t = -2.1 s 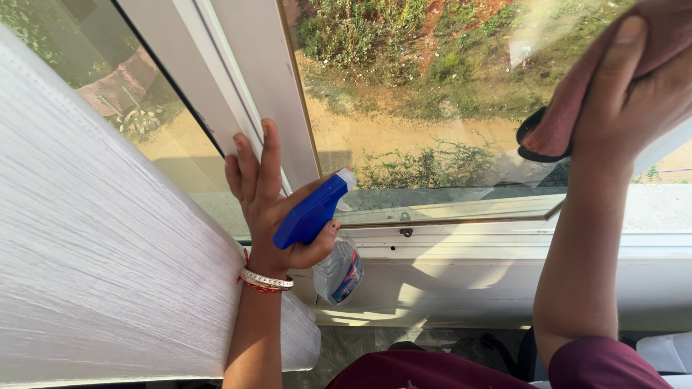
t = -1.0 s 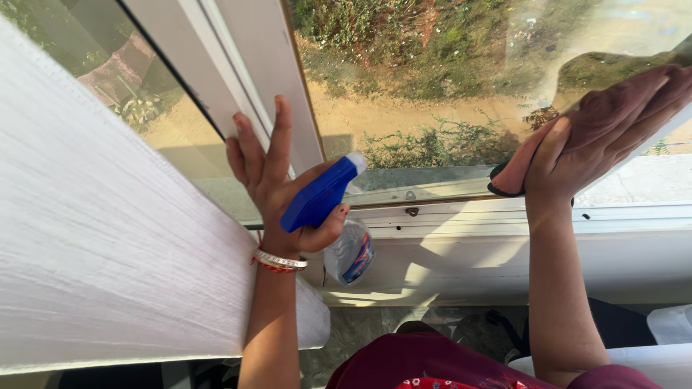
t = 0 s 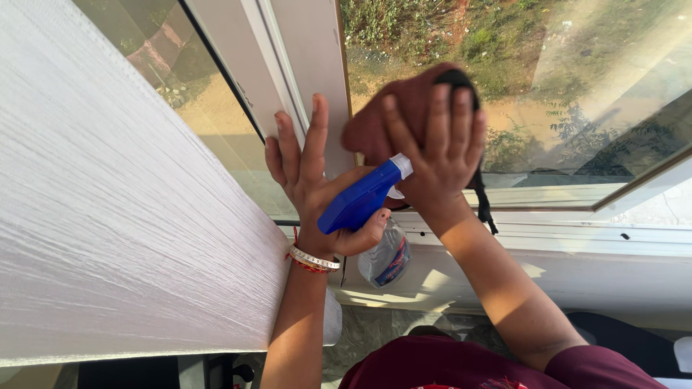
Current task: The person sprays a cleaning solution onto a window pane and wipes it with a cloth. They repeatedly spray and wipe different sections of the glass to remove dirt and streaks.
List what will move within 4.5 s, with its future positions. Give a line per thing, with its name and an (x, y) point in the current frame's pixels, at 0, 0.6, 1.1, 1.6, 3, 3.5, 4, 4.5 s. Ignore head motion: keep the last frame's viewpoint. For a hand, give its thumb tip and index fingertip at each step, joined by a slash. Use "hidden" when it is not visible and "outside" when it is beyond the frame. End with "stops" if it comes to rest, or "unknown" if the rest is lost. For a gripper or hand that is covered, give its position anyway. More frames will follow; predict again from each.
clear spray bottle with blue trigger head: (374, 221) (371, 221) (386, 242) (379, 244) (370, 198) (370, 207) (368, 210) (364, 210)
maroon cloth with black trim: (411, 121) (404, 158) (423, 194) (421, 196) (578, 192) (626, 173) (645, 54) (399, 42)
left hand: (383, 202)/(381, 172) (381, 197)/(379, 168) (406, 220)/(396, 207) (391, 218)/(389, 205) (385, 155)/(365, 154) (396, 178)/(380, 166) (393, 190)/(379, 179) (384, 188)/(371, 171)
right hand: (378, 142)/(390, 94) (368, 187)/(363, 162) (378, 219)/(366, 198) (387, 243)/(379, 218) (545, 196)/(591, 175) (608, 199)/outside (604, 100)/outside (358, 80)/outside

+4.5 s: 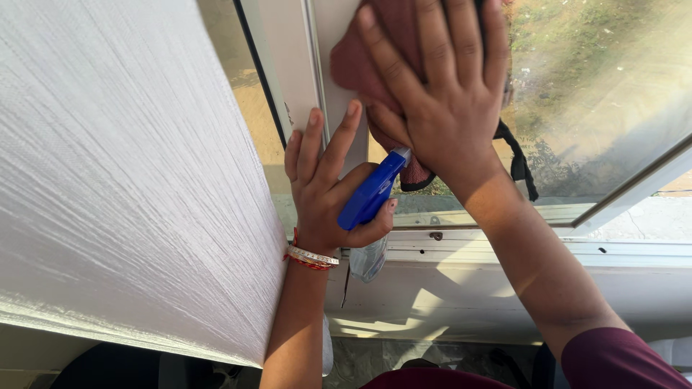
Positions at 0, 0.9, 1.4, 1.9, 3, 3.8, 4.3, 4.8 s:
maroon cloth with black trim: (405, 65) (407, 157) (528, 62) (660, 99) (545, 125) (381, 159) (385, 155) (379, 135)
left hand: (389, 191)/(376, 177) (383, 195)/(379, 169) (372, 198)/(366, 192) (370, 194)/(365, 183) (375, 206)/(368, 190) (376, 202)/(376, 176) (373, 196)/(372, 178) (378, 191)/(379, 177)
right hand: (370, 96)/(363, 25) (370, 171)/(344, 140) (520, 46)/outside (677, 53)/(670, 39) (509, 136)/(606, 113) (354, 183)/(340, 150) (349, 173)/(332, 142) (338, 159)/(317, 130)

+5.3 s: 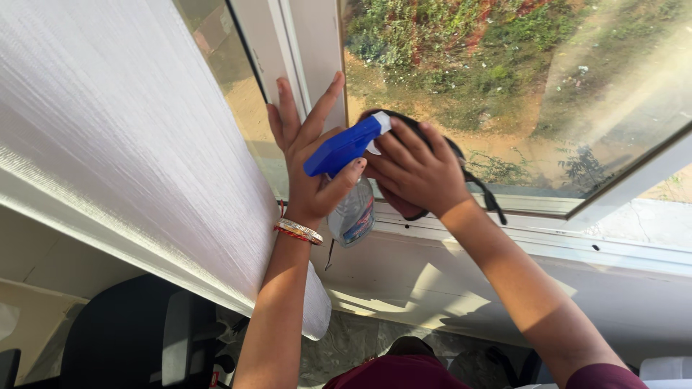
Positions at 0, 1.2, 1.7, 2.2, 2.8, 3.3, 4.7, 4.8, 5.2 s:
clear spray bottle with blue trigger head: (348, 176) (351, 190) (351, 193) (350, 199) (346, 195) stops
maroon cloth with black trim: (409, 160) (555, 188) (479, 197) (428, 197) (419, 196) (396, 129) (438, 47) (459, 48) (482, 48)
left hand: (360, 158)/(362, 148) (360, 180)/(361, 177) (361, 185)/(361, 185) (361, 192)/(360, 195) (356, 189)/(360, 183) (360, 191)/(365, 180) (350, 187)/(356, 181) (350, 186)/(356, 182) (357, 185)/(359, 183)
right hand: (375, 169)/(367, 145) (523, 196)/(551, 164) (449, 209)/(457, 181) (412, 208)/(384, 196) (386, 206)/(363, 193) (367, 140)/(356, 102) (416, 36)/outside (448, 32)/outside (461, 36)/outside

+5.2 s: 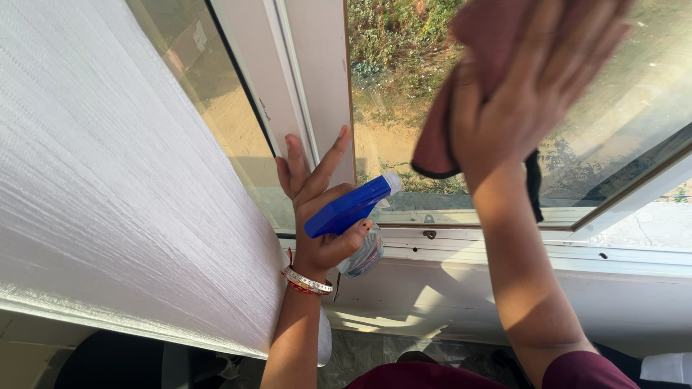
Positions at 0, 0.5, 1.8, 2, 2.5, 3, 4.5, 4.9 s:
clear spray bottle with blue trigger head: (355, 224) (352, 222) (372, 217) (376, 212) (375, 217) (375, 220) (373, 235) (371, 236)
maroon cloth with black trim: (492, 70) (376, 78) (436, 107) (424, 111) (569, 103) (646, 145) (388, 183) (397, 205)
left hand: (367, 217)/(368, 212) (361, 217)/(360, 214) (391, 214)/(389, 198) (397, 202)/(390, 170) (392, 208)/(391, 183) (388, 210)/(386, 175) (399, 247)/(395, 216) (398, 246)/(389, 231)
right hand: (469, 58)/outside (344, 84)/(345, 15) (406, 115)/(420, 49) (389, 129)/(401, 68) (551, 92)/(649, 25) (651, 131)/outside (358, 210)/(343, 181) (371, 224)/(341, 205)

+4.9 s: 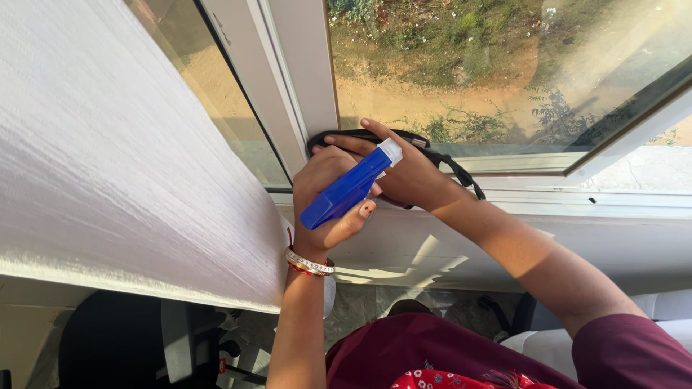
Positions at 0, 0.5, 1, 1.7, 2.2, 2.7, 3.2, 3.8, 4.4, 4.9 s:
clear spray bottle with blue trigger head: (349, 191) (342, 186) (338, 186) (344, 179) (345, 175) (354, 174) (352, 168) (331, 174) (338, 171) (343, 172)
maroon cloth with black trim: (381, 157) (419, 168) (455, 166) (532, 120) (595, 138) (599, 79) (426, 36) (396, 112) (369, 78) (437, 155)
left hand: (377, 201)/(369, 185) (367, 190)/(353, 183) (361, 190)/(353, 172) (357, 175)/(355, 170) (364, 180)/(365, 158) (373, 175)/(372, 169) (378, 176)/(363, 159) (353, 179)/(345, 153) (363, 178)/(351, 156) (371, 179)/(352, 162)
right hand: (354, 178)/(321, 159) (395, 176)/(375, 172) (445, 166)/(428, 157) (532, 137)/(592, 100) (594, 133)/(654, 113) (672, 18)/(645, 35) (380, 22)/outside (350, 140)/(311, 110) (334, 98)/(307, 59) (402, 165)/(386, 151)

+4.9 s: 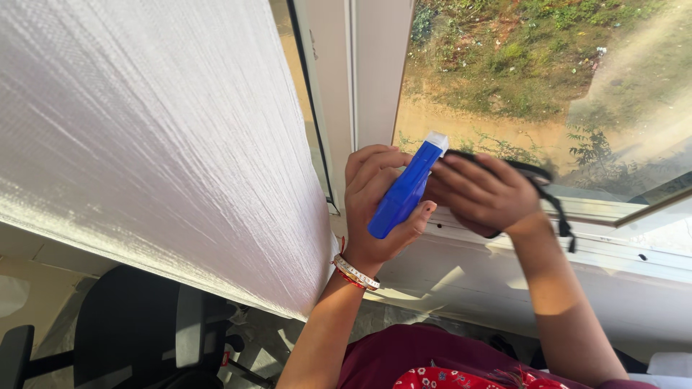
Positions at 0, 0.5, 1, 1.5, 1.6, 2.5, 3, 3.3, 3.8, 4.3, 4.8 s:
clear spray bottle with blue trigger head: (405, 193) (408, 191) (408, 191) (414, 202) (410, 202) (411, 208) (415, 191) (409, 190) (411, 184) (409, 190) (404, 194)
maroon cloth with black trim: (487, 189) (576, 192) (622, 191) outside outside (415, 44) (402, 95) (417, 40) (418, 45) (420, 145) outside
left hand: (434, 205)/(415, 185) (432, 200)/(417, 180) (436, 188)/(425, 170) (443, 206)/(430, 183) (437, 206)/(425, 183) (439, 220)/(417, 201) (439, 202)/(422, 182) (431, 207)/(417, 187) (435, 193)/(419, 179) (436, 191)/(420, 181) (424, 189)/(417, 181)
right hand: (448, 194)/(433, 178) (539, 198)/(561, 186) (593, 190)/(657, 162) outside outside (367, 64)/outside (366, 110)/(354, 78) (383, 49)/outside (374, 62)/outside (395, 155)/(363, 130) outside

